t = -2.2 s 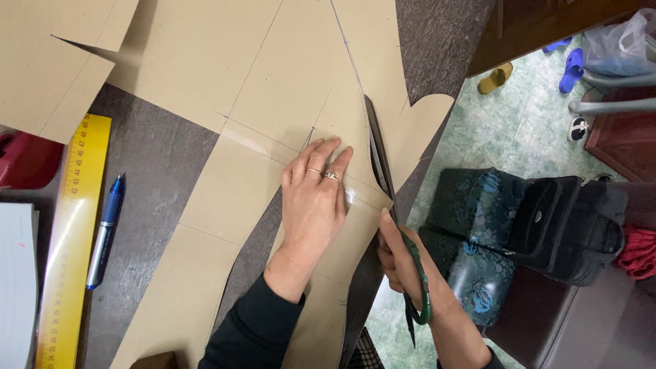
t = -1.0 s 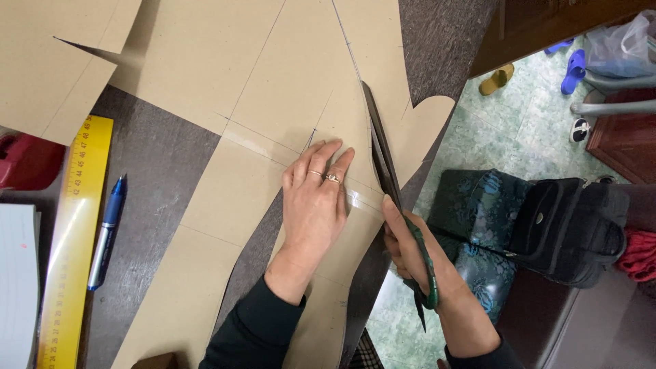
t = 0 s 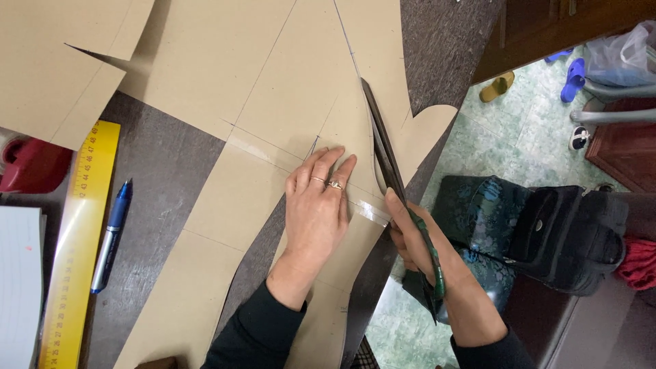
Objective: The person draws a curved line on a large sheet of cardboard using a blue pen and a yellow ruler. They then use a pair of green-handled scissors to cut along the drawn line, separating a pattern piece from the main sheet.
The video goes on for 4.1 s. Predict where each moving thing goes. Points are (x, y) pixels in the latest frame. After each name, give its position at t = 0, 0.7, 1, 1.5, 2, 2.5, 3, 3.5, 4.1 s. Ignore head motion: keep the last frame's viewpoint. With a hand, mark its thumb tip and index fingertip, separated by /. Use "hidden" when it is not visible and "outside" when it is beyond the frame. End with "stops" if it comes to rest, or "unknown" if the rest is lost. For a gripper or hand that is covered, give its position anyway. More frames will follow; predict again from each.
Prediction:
green-handled scissors: (398, 188) (395, 172) (394, 172) (395, 160) (399, 156) (397, 159) (397, 156) stops
left hand: (340, 189)/(354, 158) (340, 190)/(354, 158) (339, 191)/(353, 160) (341, 190)/(352, 157) (393, 240)/(373, 152) (376, 244)/(362, 170) (401, 223)/(368, 163) (307, 27)/(321, 9) (307, 34)/(321, 10)
right hand: (397, 195)/(402, 227) (392, 187)/(369, 188) (389, 175)/(370, 197) (389, 165)/(389, 202) (395, 155)/(386, 199) (399, 161)/(389, 200) (384, 158)/(368, 159) (388, 156)/(362, 175) (384, 162)/(377, 167)

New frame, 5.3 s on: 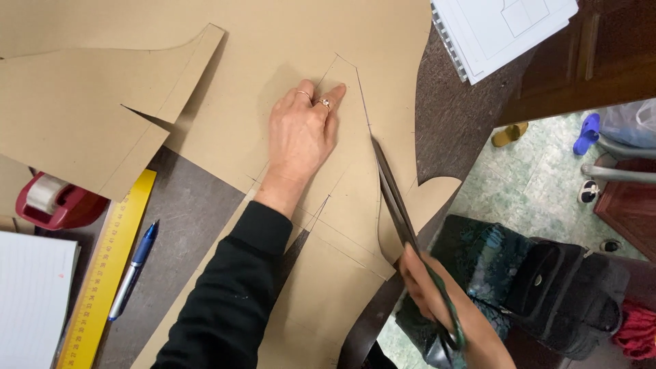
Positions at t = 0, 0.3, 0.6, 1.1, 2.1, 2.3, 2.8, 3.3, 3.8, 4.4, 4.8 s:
green-handled scissors: (409, 239) (444, 283) (451, 201) (429, 84) (426, 79) (426, 82) stops
left hand: (329, 108)/(341, 89) (333, 107)/(341, 90) (353, 121)/(344, 93) (350, 109)/(346, 90) (370, 197)/(361, 163) (368, 196)/(361, 162) (368, 197)/(361, 163) (368, 197)/(361, 163) (392, 213)/(361, 163) (377, 214)/(359, 163) (374, 214)/(359, 163)
right hand: (403, 253)/(406, 277) (472, 305)/(435, 294) (434, 226)/(436, 236) (403, 114)/(409, 119) (399, 116)/(402, 120) stops

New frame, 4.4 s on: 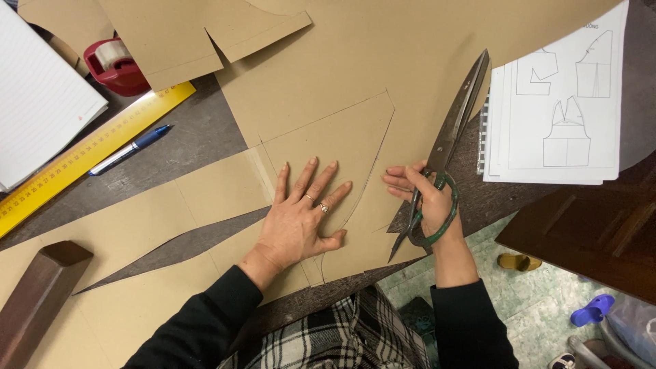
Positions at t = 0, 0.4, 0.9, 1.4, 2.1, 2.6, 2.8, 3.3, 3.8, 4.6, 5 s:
green-handled scissors: (440, 156) (440, 155) (441, 155) (441, 155) (441, 154) (553, 119) (561, 111) (554, 114) stops
left hand: (342, 233)/(353, 183) (340, 233)/(353, 183) (340, 232)/(353, 183) (340, 233)/(353, 182) (341, 233)/(354, 183) (343, 231)/(356, 181) (347, 232)/(353, 181) (341, 233)/(351, 185) (341, 228)/(351, 187) (418, 230)/(412, 196) (406, 229)/(397, 196)
right hand: (407, 166)/(410, 173) (407, 166)/(408, 173) (409, 166)/(408, 172) (410, 164)/(409, 172) (413, 163)/(409, 173) (513, 125)/(541, 131) (529, 120)/(561, 121) (376, 164)/(383, 123) (387, 140)/(389, 104) (394, 137)/(391, 105) (395, 143)/(386, 121)

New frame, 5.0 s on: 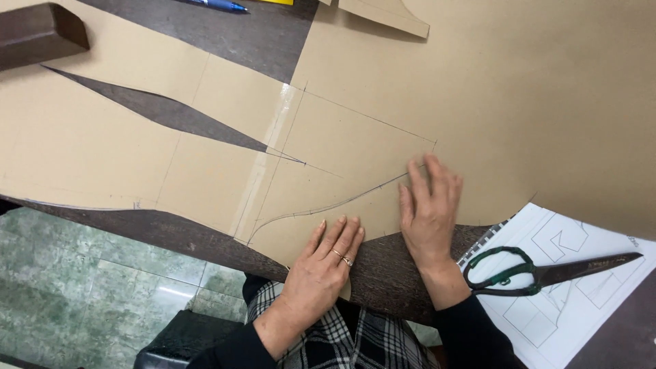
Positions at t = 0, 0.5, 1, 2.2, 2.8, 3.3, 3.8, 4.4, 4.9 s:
left hand: (346, 263)/(363, 229) (346, 256)/(363, 218) (345, 245)/(357, 217) (312, 223)/(311, 213) (312, 223)/(312, 212) (313, 223)/(311, 211) (312, 222)/(312, 211) (314, 225)/(312, 207) (318, 232)/(309, 211)
right hand: (400, 186)/(409, 162) (371, 220)/(364, 201) (377, 210)/(370, 193) (376, 202)/(380, 177) (377, 201)/(380, 176) (377, 201)/(378, 179) (375, 208)/(372, 191) (384, 201)/(395, 185) (398, 193)/(408, 176)

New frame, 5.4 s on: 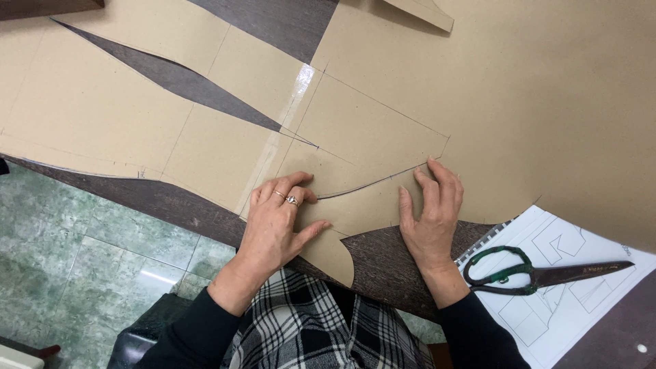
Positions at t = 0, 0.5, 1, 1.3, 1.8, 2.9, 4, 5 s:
left hand: (327, 224)/(313, 203) (327, 226)/(312, 208) (325, 225)/(312, 205) (330, 230)/(318, 207) (384, 191)/(396, 177) (236, 153)/(239, 151) stops
right hand: (403, 188)/(415, 172) (401, 188)/(415, 172) (402, 187)/(415, 173) (403, 186)/(414, 171) (372, 243)/(412, 190) (426, 210)/(427, 209) stops

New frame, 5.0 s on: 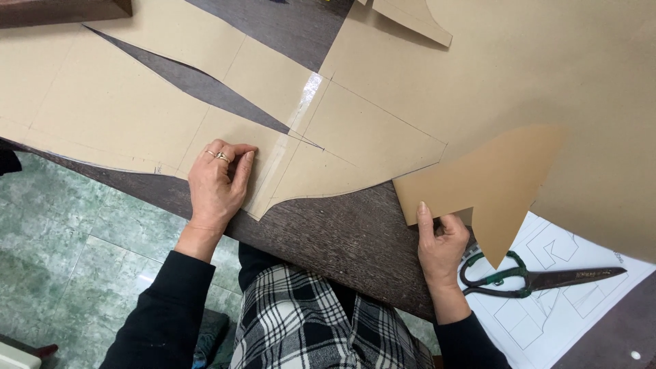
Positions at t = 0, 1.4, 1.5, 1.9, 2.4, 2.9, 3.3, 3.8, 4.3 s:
red tape dispenser: hidden hidden hidden hidden hidden outside outside outside (275, 20)
cardboard pattern piece with dart notch: (404, 13) (404, 13) (404, 13) (404, 13) (404, 13) (404, 13) (404, 13) outside outside
left hand: (250, 152)/(253, 150) (250, 152)/(253, 150) (251, 152)/(253, 150) (348, 206)/(357, 180) (339, 205)/(339, 196) (323, 195)/(329, 182) (275, 5)/outside outside (267, 72)/(285, 22)
right hand: (427, 212)/(427, 210) (364, 252)/(373, 206) (370, 244)/(373, 210) (388, 187)/(389, 156) (380, 188)/(376, 163) (382, 129)/(377, 121) (345, 28)/(355, 1) outside (300, 53)/(309, 53)

